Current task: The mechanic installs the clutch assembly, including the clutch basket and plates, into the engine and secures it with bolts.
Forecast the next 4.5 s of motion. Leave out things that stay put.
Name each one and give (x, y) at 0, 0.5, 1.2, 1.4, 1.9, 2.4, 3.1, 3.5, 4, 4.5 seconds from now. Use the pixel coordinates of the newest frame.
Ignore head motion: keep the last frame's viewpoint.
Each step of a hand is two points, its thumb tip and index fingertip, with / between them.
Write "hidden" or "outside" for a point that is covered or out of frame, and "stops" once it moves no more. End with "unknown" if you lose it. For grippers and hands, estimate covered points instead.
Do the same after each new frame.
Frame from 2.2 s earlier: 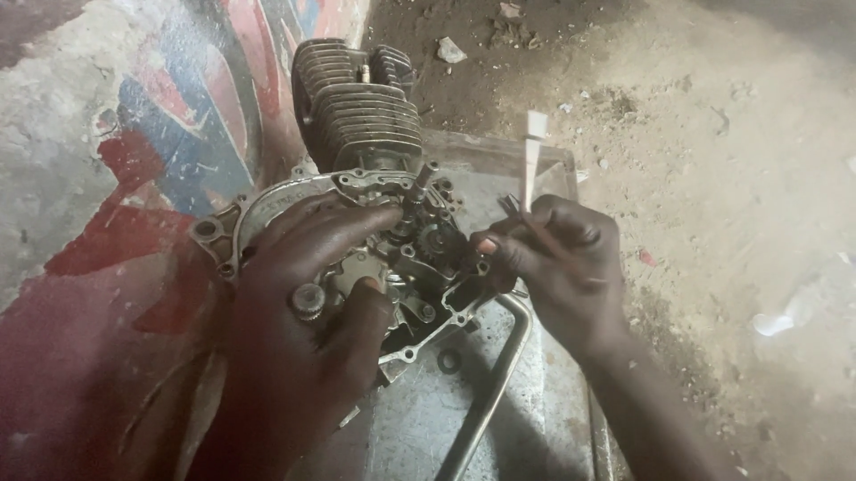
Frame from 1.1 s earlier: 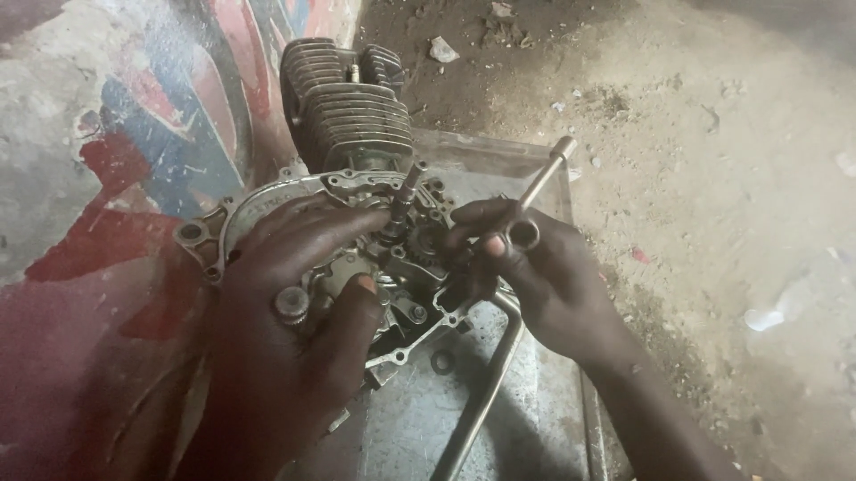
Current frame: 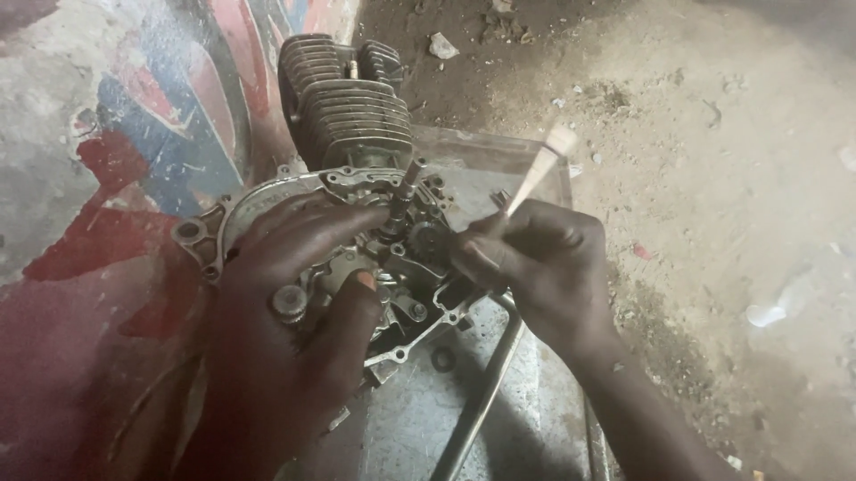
Y-shaped socket wrench: (510, 218) (506, 211) (507, 209) (490, 219) (515, 205) (510, 210) (510, 218) (511, 204) stops
right hand: (470, 242)/(472, 247) (478, 240)/(452, 238) (479, 236)/(447, 245) (461, 250)/(449, 255) (472, 232)/(459, 228) (478, 243)/(469, 240) (480, 245)/(475, 249) (476, 235)/(465, 218) (470, 225)/(472, 210) (471, 238)/(455, 239)

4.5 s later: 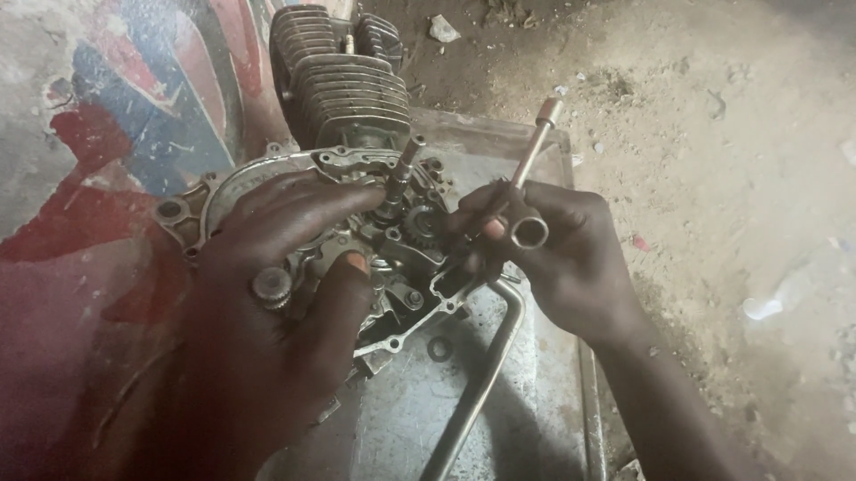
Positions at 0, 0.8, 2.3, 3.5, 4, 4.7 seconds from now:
Y-shaped socket wrench: (515, 195) (512, 199) (573, 226) (566, 209) (499, 217) (477, 206)
small steel bolt: hidden hidden hidden hidden (462, 188) (434, 177)
left hand: (356, 259)/(378, 192) (354, 262)/(376, 188) (344, 258)/(367, 191) (341, 266)/(371, 192) (353, 266)/(377, 201) (346, 282)/(374, 210)
right hand: (475, 225)/(457, 226) (472, 231)/(450, 227) (534, 214)/(514, 219) (541, 234)/(532, 232) (451, 195)/(455, 206) (447, 235)/(446, 199)

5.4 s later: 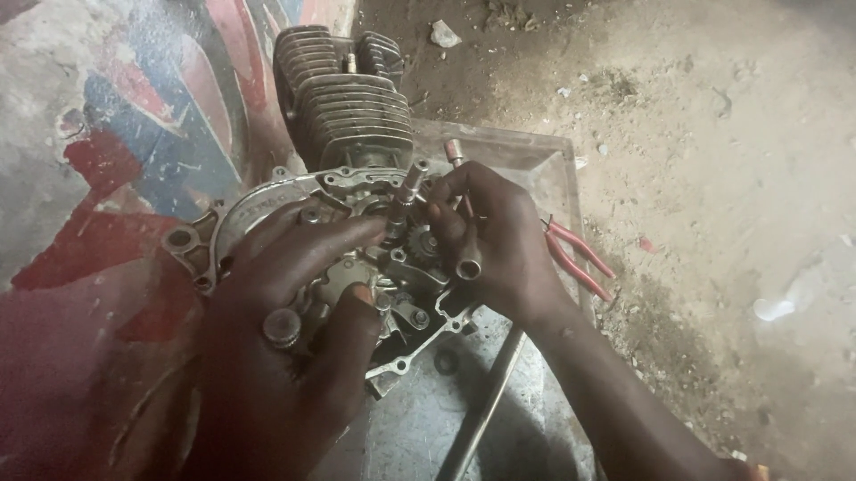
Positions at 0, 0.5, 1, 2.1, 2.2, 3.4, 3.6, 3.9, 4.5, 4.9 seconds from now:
Y-shaped socket wrench: (467, 218) (476, 220) (476, 230) (495, 237) (498, 236) (490, 222) (516, 231) (488, 226) stops
right hand: (430, 204)/(432, 213) (447, 240)/(404, 210) (435, 261)/(394, 223) (434, 212)/(417, 212) (439, 215)/(419, 208) (434, 216)/(445, 227) (441, 216)/(419, 215) (431, 226)/(429, 209) (427, 220)/(435, 225) (428, 222)/(439, 225)

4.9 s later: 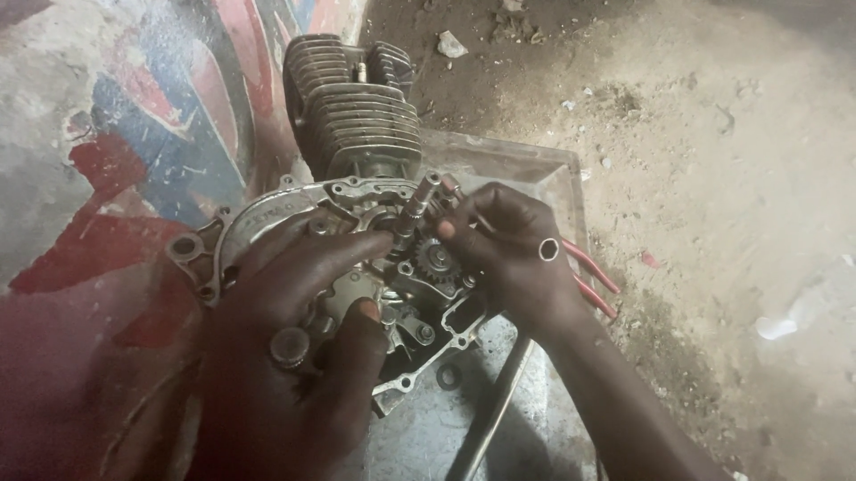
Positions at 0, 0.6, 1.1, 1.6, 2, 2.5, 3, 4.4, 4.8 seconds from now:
Y-shaped socket wrench: (506, 237) (523, 218) (521, 177) (514, 178) (513, 181) (499, 179) (501, 169) (505, 179) (498, 183)
left hand: (367, 307)/(390, 238) (366, 300)/(386, 239) (366, 307)/(381, 240) (347, 320)/(376, 246) (350, 319)/(372, 245) (356, 316)/(374, 248) (356, 316)/(378, 248) (366, 309)/(380, 246) (364, 310)/(382, 243)
right hand: (442, 228)/(453, 232) (496, 224)/(506, 201) (514, 193)/(502, 168) (506, 202)/(483, 161) (499, 199)/(492, 151) (490, 185)/(524, 174) (475, 198)/(465, 178) (468, 205)/(451, 198) (463, 197)/(467, 204)

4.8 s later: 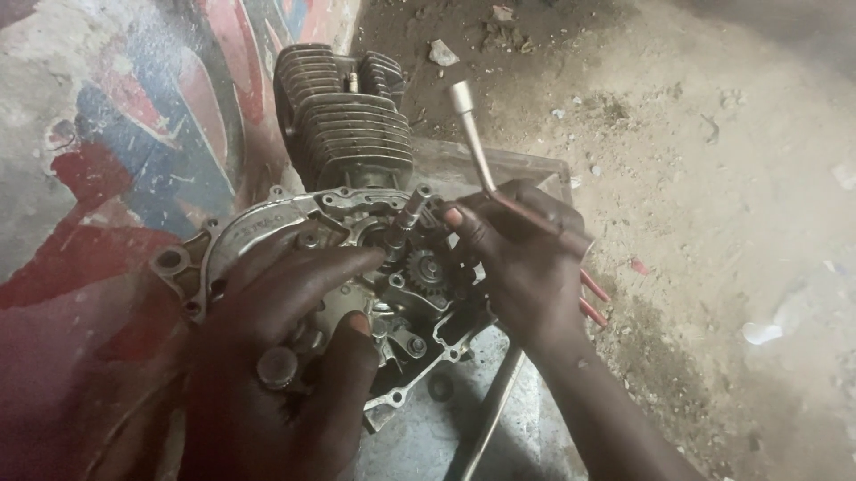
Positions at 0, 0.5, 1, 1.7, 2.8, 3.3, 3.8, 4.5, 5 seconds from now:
Y-shaped socket wrench: (492, 192) (502, 195) (499, 183) (498, 187) (482, 173) (487, 179) (482, 189) (488, 189) (493, 195)
right hand: (458, 206)/(461, 213) (461, 221)/(443, 204) (467, 213)/(440, 207) (460, 214)/(426, 211) (452, 209)/(447, 213) (460, 207)/(453, 199) (460, 209)/(437, 215) (465, 210)/(443, 204) (463, 221)/(438, 214)

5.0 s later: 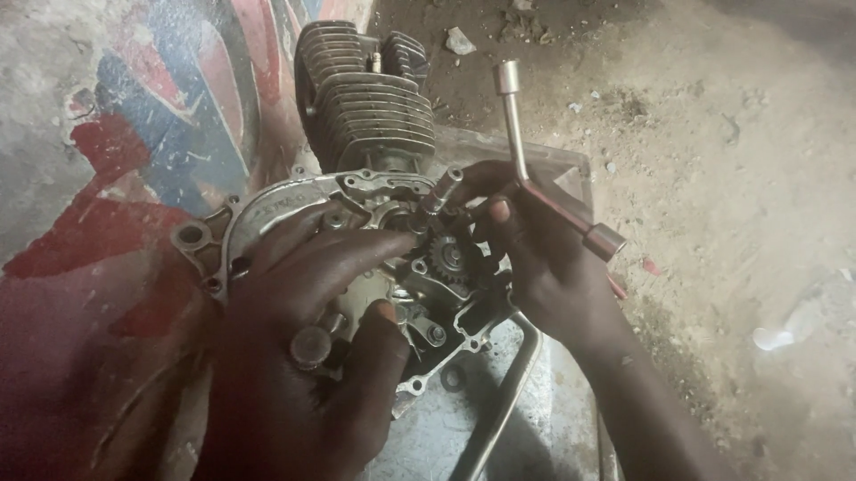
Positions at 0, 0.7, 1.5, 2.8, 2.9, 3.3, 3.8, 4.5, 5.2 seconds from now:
Y-shaped socket wrench: (523, 182) (510, 174) (568, 146) (559, 316) (554, 312) (562, 279) (487, 303) (476, 310) (561, 253)
small steel bolt: hidden hidden hidden hidden hidden (498, 219) hidden hidden (424, 258)
left hand: (390, 309)/(409, 241) (381, 317)/(405, 242) (370, 315)/(399, 240) (383, 310)/(408, 236) (383, 317)/(411, 238) (392, 309)/(407, 237) (387, 312)/(411, 240) (385, 307)/(405, 242) (377, 315)/(401, 237)
right hand: (492, 208)/(463, 200) (484, 198)/(458, 194) (536, 160)/(531, 165) (518, 277)/(525, 294) (536, 275)/(558, 284) (502, 244)/(499, 240) (431, 279)/(420, 260) (412, 286)/(407, 271) (578, 160)/(506, 228)

